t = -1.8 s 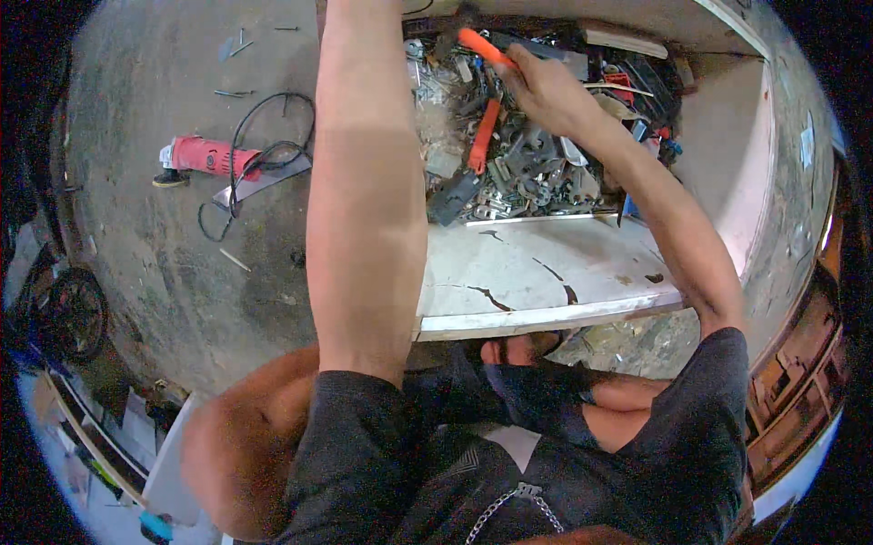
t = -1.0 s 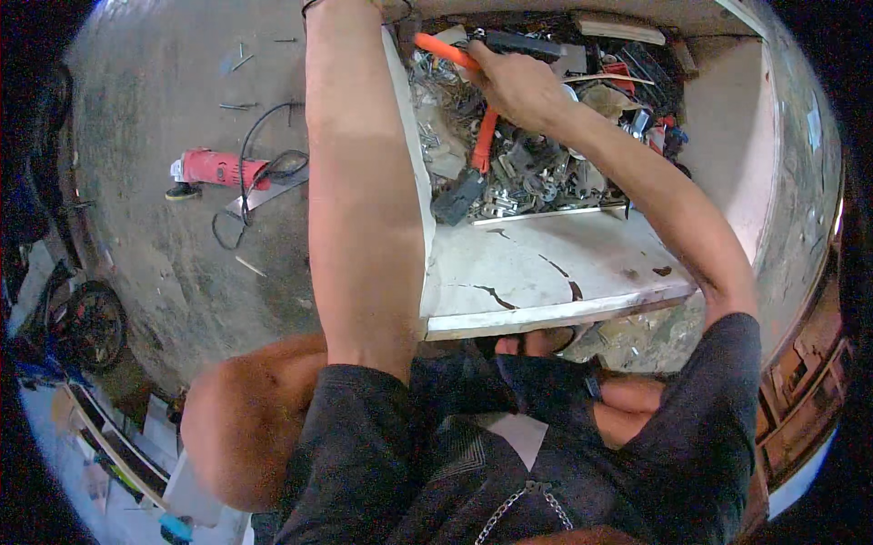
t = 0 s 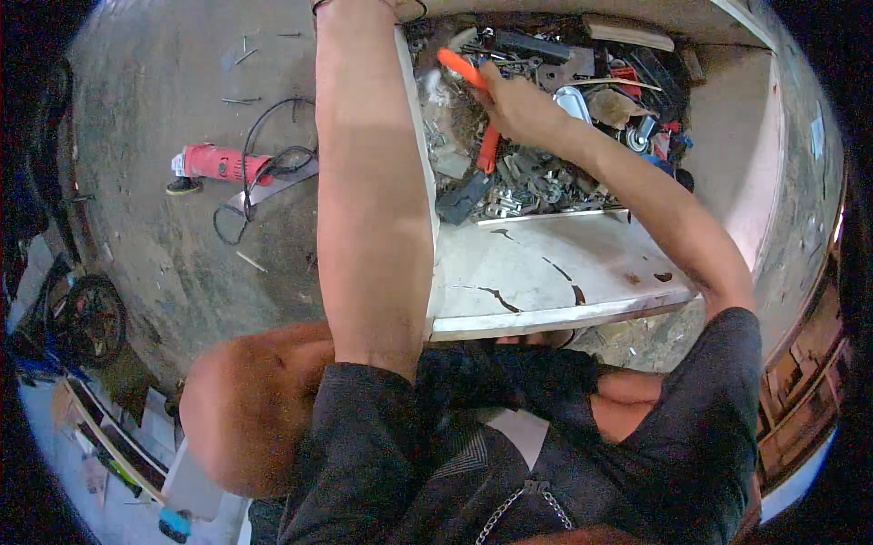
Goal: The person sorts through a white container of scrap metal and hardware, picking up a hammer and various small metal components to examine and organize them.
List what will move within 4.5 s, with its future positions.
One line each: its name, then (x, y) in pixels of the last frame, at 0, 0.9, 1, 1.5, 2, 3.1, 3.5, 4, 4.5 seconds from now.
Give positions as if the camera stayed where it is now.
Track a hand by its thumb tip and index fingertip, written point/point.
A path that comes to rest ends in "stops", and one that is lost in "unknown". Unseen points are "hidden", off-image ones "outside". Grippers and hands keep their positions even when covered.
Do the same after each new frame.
orange-handled hammer: (472, 75) (472, 76) (474, 75) (481, 54) (496, 62) (506, 57) (518, 77) (518, 77) hidden
right hand: (479, 91)/(485, 71) (479, 95)/(487, 80) (479, 94)/(486, 77) (489, 84)/(501, 71) (495, 97)/(510, 88) (481, 97)/(470, 71) (463, 100)/(456, 82) unknown

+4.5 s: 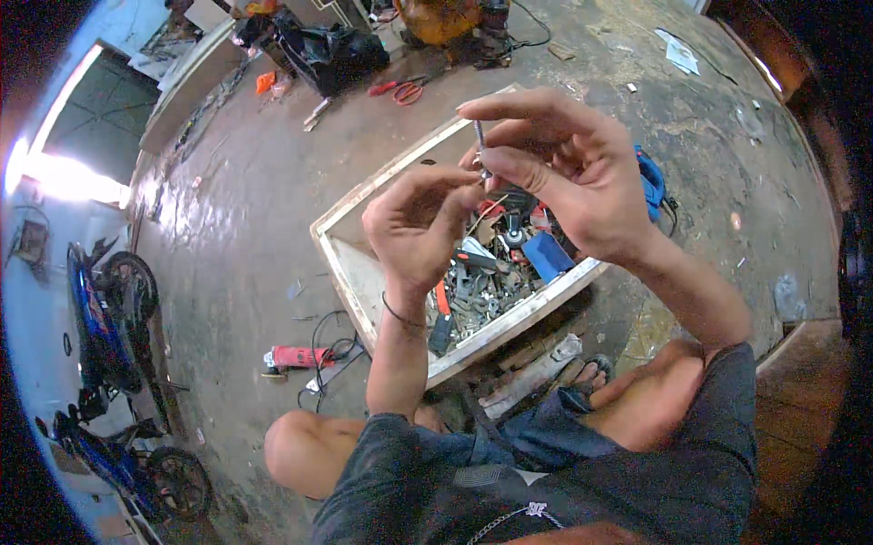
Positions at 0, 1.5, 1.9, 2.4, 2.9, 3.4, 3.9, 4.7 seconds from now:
short silver screw: (480, 138) (470, 154) (478, 155) (486, 154) (506, 158) (505, 161) (513, 168) (525, 180)
left hand: (468, 186)/(462, 172) (474, 181)/(474, 166) (487, 186)/(483, 170) (494, 183)/(488, 171) (494, 176)/(505, 169) (490, 172)/(520, 190) (490, 171)/(516, 183) (504, 193)/(523, 211)
right hand: (491, 164)/(468, 115) (497, 161)/(482, 123) (489, 160)/(492, 148) (491, 157)/(487, 146) (508, 163)/(508, 157) (522, 159)/(516, 150) (508, 161)/(511, 153) (522, 181)/(536, 171)

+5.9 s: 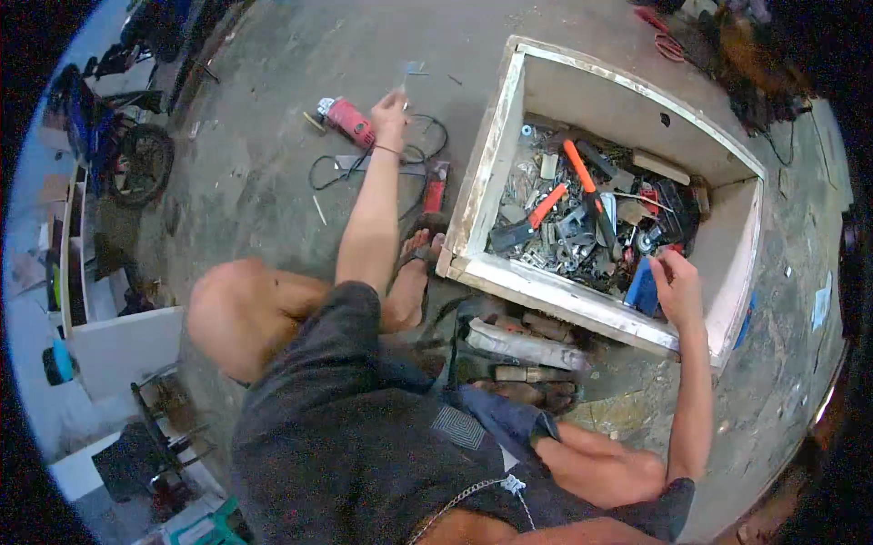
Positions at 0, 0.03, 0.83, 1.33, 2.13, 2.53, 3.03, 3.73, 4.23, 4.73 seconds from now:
orange-handled hammer: (584, 174) (584, 174) (581, 173) (583, 155) (607, 148) (616, 158) (572, 133) (565, 152) (569, 159) (556, 142)
long silver bolt: (404, 95) (406, 95) (517, 102) (475, 36) (478, 34) (480, 33) (477, 27) hidden hidden hidden
left hand: (394, 97)/(396, 97) (386, 97)/(386, 96) (511, 65)/(526, 86) (450, 16)/(477, 28) (464, 10)/(491, 24) (456, 8)/(484, 21) (456, 10)/(484, 23) (460, 7)/(488, 22) (458, 6)/(486, 21) (469, 5)/(495, 19)
right hand: (650, 260)/(656, 266) (646, 260)/(652, 265) (591, 201)/(598, 189) (584, 183)/(580, 162) (632, 200)/(629, 172) (634, 206)/(634, 184) (585, 180)/(583, 160) (590, 207)/(587, 186) (593, 201)/(590, 182) (577, 181)/(572, 162)

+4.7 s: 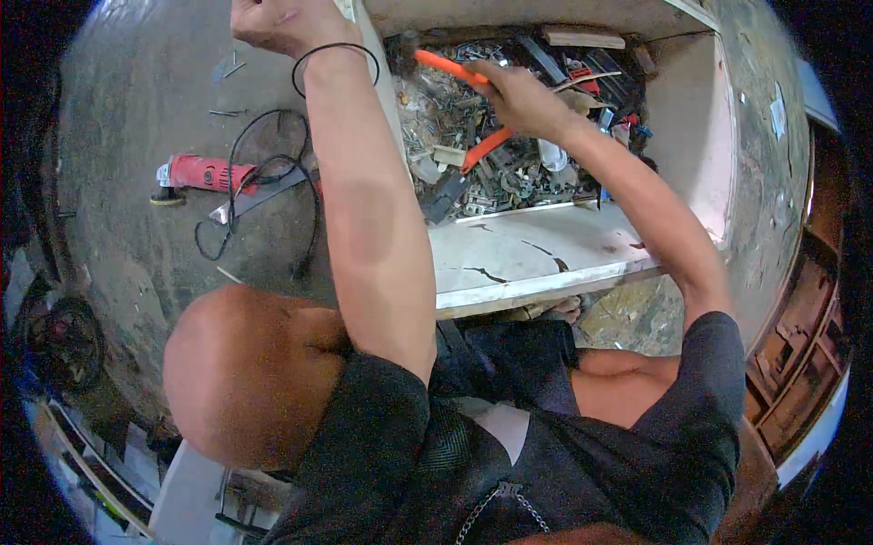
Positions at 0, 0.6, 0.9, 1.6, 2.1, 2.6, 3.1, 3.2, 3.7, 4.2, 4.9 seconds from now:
orange-handled hammer: (457, 71) (519, 97) (492, 81) (505, 98) (520, 138) (490, 75) (497, 73) (497, 91) (494, 88) (502, 78) (502, 78)
right hand: (494, 91)/(478, 71) (549, 114)/(537, 96) (520, 100)/(511, 80) (537, 116)/(526, 99) (547, 149)/(533, 131) (519, 96)/(510, 77) (524, 101)/(515, 82) (522, 104)/(514, 85) (517, 105)/(511, 88) (471, 113)/(464, 103) (465, 142)/(461, 128)

